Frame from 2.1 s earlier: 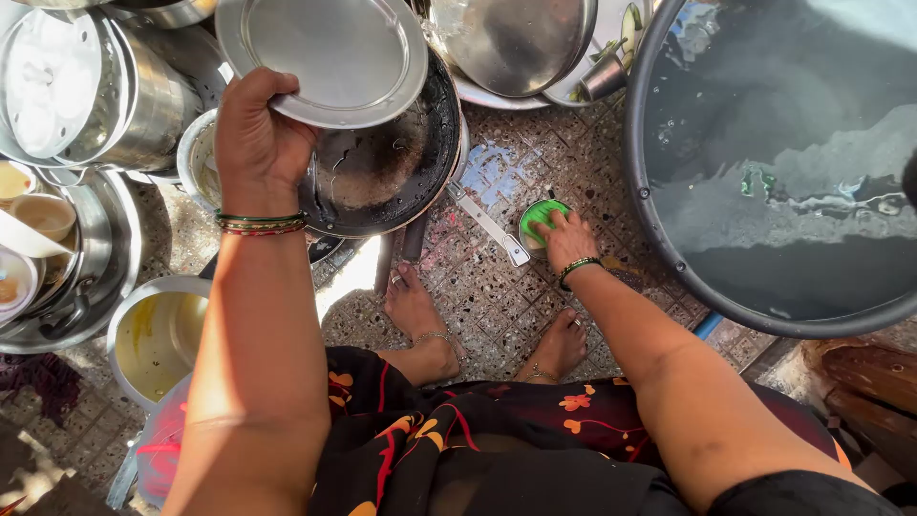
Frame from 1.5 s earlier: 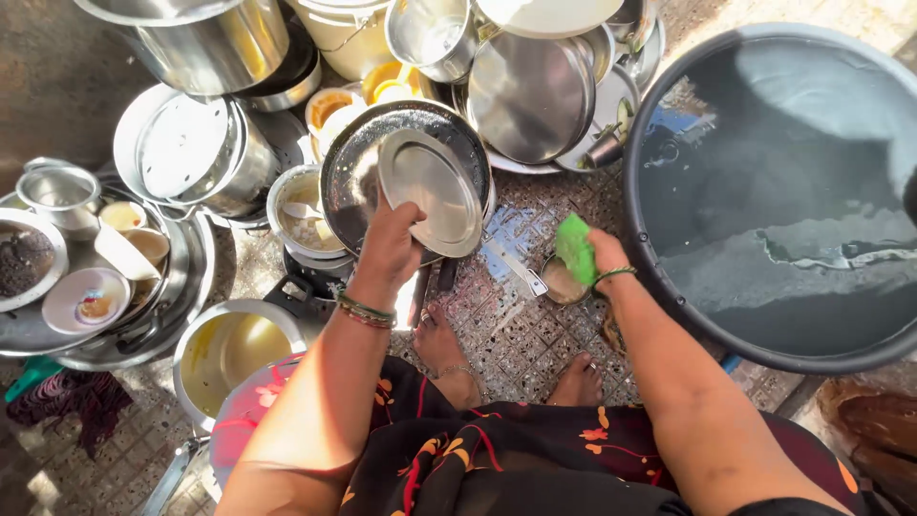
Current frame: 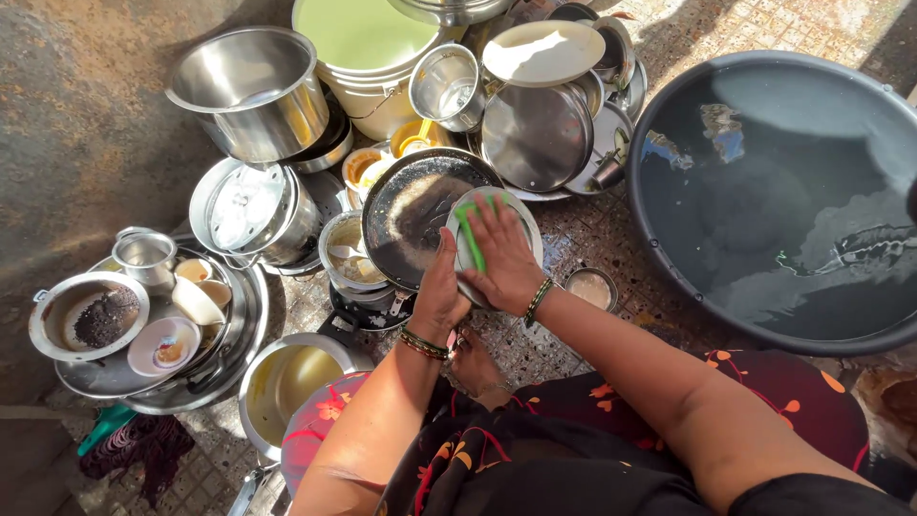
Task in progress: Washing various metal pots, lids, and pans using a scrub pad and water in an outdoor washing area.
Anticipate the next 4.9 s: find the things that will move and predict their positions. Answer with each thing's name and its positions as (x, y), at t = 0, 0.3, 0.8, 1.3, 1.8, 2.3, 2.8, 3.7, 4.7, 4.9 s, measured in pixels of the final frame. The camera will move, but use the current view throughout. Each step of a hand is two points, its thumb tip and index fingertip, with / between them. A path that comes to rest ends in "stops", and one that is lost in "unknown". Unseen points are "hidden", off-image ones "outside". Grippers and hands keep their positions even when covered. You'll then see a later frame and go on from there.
small round steel plate: (494, 244) (495, 246) (488, 228) (472, 239) (466, 228) (458, 236) (467, 232) (522, 242) (483, 270) (491, 319)
green scrub pad: (471, 235) (507, 212) (465, 243) (489, 264) (478, 260) (504, 249) (477, 265) (545, 183) (507, 222) (509, 259)
left hand: (444, 232)/(472, 216) (450, 229)/(473, 206) (435, 224)/(464, 205) (424, 224)/(456, 216) (448, 230)/(443, 218) (424, 223)/(446, 224) (452, 232)/(465, 227) (483, 238)/(511, 229) (492, 247)/(521, 234) (539, 279)/(545, 249)
right hand: (463, 271)/(471, 210) (489, 245)/(505, 189) (463, 287)/(463, 227) (491, 285)/(481, 248) (479, 262)/(481, 250) (503, 262)/(498, 249) (482, 274)/(478, 258) (525, 204)/(534, 181) (506, 217)/(504, 185) (511, 256)/(496, 239)

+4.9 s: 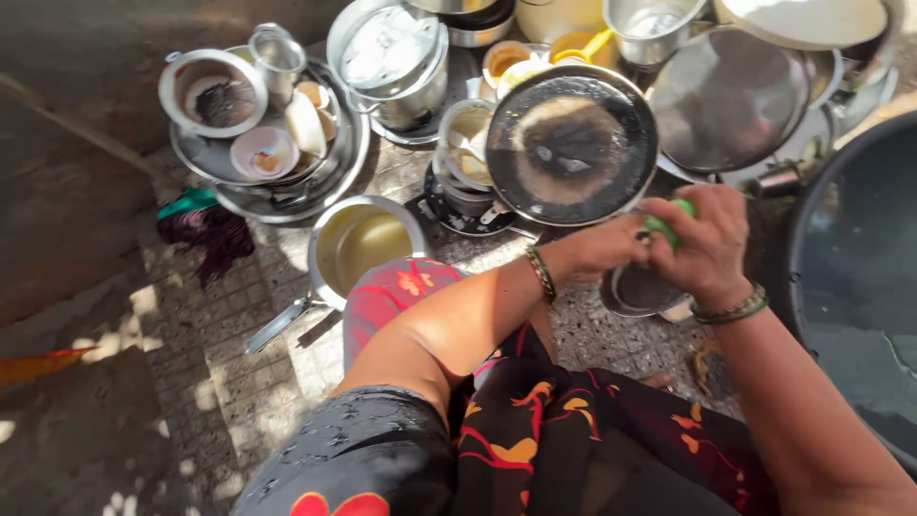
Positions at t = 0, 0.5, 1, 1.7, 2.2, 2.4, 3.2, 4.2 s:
small round steel plate: (648, 272) (633, 267) (695, 233) (723, 358) (731, 393) (728, 404) stops
green scrub pad: (663, 222) (660, 219) (733, 191) (717, 340) (689, 349) (680, 352) (658, 361) (658, 361)
black flat frying pan: (570, 145) (570, 145) (570, 145) (552, 134) (557, 129) (564, 130) (474, 41) (580, 110)
yellow-brown scrubber: (711, 368) (711, 368) (711, 368) (711, 368) (711, 368) hidden hidden (700, 243)
left hand: (659, 258)/(680, 231) (662, 262)/(685, 244) (639, 262)/(674, 229) (530, 162)/(504, 163) (512, 181)/(508, 186) (526, 174)/(523, 173) (422, 50)/(421, 45) (511, 102)/(537, 99)
right hand: (659, 220)/(653, 196) (684, 215)/(684, 200) (701, 200)/(701, 185) (697, 345)/(696, 323) (703, 362)/(714, 360) (657, 338)/(675, 331) (688, 331)/(702, 328) (700, 237)/(721, 217)

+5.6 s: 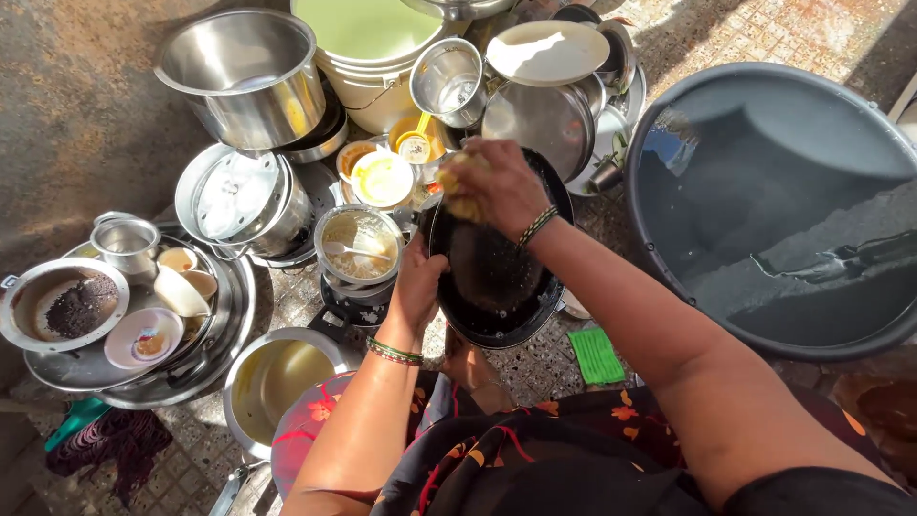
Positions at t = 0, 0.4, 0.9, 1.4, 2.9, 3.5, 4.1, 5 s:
black flat frying pan: (500, 251) (502, 264) (510, 253) (513, 256) (507, 263) (519, 268) (502, 266) (504, 248)
yellow-brown scrubber: (461, 186) (503, 171) (534, 174) (504, 160) (501, 180) (496, 183) (490, 189) (551, 180)
left hand: (449, 262)/(451, 230) (446, 267)/(455, 238) (472, 273)/(472, 224) (457, 270)/(460, 213) (455, 265)/(473, 238) (453, 265)/(464, 226) (450, 262)/(460, 221) (446, 262)/(465, 227)
right hand: (466, 203)/(448, 187) (499, 160)/(493, 147) (540, 169)/(543, 148) (509, 152)/(500, 136) (506, 174)/(509, 156) (500, 172)/(498, 161) (493, 176)/(493, 164) (563, 161)/(566, 154)

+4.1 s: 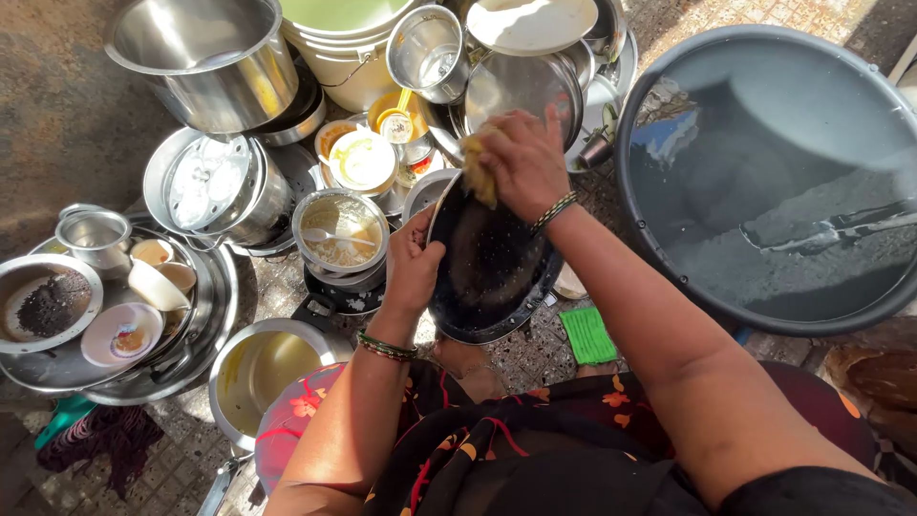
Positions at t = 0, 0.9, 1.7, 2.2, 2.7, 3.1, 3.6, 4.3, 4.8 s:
black flat frying pan: (494, 248) (495, 231) (499, 255) (507, 256) (514, 256) (512, 254) (514, 256) (516, 221) (523, 219)
yellow-brown scrubber: (480, 168) (543, 156) (510, 170) (464, 214) (529, 165) (515, 161) (454, 221) (520, 165) (478, 158)
left hand: (440, 246)/(449, 203) (435, 247)/(454, 210) (449, 248)/(460, 208) (458, 253)/(471, 224) (452, 253)/(461, 211) (455, 254)/(469, 208) (458, 250)/(464, 232) (443, 219)/(454, 203) (434, 214)/(454, 195)
right hand: (482, 154)/(482, 141) (556, 135)/(559, 127) (499, 156)/(500, 148) (480, 180)/(483, 166) (540, 147)/(538, 146) (516, 148)/(515, 137) (461, 194)/(460, 178) (515, 185)/(518, 144) (457, 204)/(472, 148)

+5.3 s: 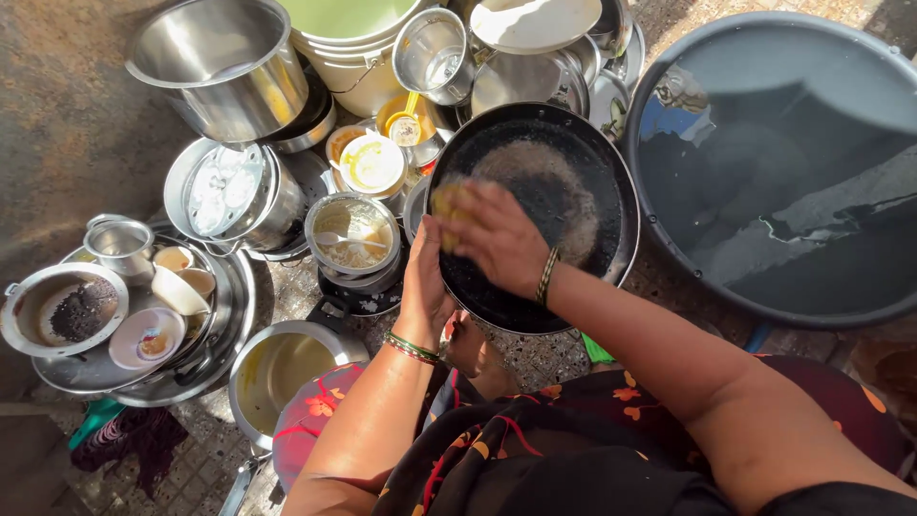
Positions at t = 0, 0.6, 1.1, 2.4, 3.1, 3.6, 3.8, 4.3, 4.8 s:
black flat frying pan: (532, 218) (517, 193) (520, 209) (464, 171) (435, 146) (494, 142) (495, 150) (478, 183) (535, 229)
yellow-brown scrubber: (450, 212) (454, 236) (445, 226) (492, 287) (585, 273) (588, 268) (588, 266) (617, 178) (461, 218)
left hand: (425, 222)/(449, 203) (417, 219)/(443, 210) (420, 220)/(446, 204) (381, 202)/(397, 182) (343, 187)/(368, 164) (398, 176)/(422, 155) (398, 184)/(426, 165) (397, 203)/(420, 181) (445, 223)/(464, 204)
right hand: (466, 226)/(450, 192) (462, 271)/(446, 258) (449, 253)/(441, 242) (502, 291)/(492, 275) (594, 273)/(586, 263) (589, 276)/(582, 259) (587, 274)/(586, 252) (633, 172)/(617, 155) (462, 255)/(449, 199)

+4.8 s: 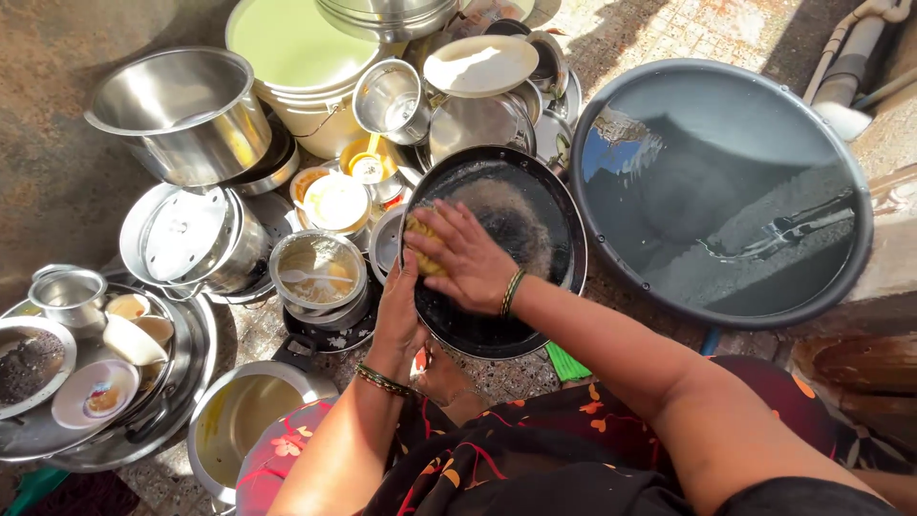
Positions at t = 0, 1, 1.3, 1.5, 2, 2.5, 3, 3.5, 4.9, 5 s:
black flat frying pan: (494, 251) (477, 243) (473, 242) (484, 241) (481, 230) (467, 224) (464, 218) (469, 240) (476, 251) (476, 248)
yellow-brown scrubber: (424, 244) (454, 284) (453, 299) (483, 215) (444, 299) (457, 306) (467, 301) (493, 257) (452, 308) (489, 266)
left hand: (408, 248)/(427, 231) (394, 251)/(416, 237) (393, 248)/(416, 232) (402, 246)/(426, 230) (389, 248)/(415, 235) (379, 248)/(402, 231) (387, 250)/(403, 229) (396, 255)/(410, 240) (409, 251)/(424, 243) (411, 251)/(427, 245)
right hand: (426, 279)/(411, 226) (464, 295)/(465, 241) (467, 307)/(462, 255) (484, 252)/(473, 213) (453, 318)/(427, 307) (468, 327)/(443, 319) (477, 315)/(465, 308) (483, 280)/(473, 267) (468, 329)/(453, 303) (485, 306)/(473, 280)

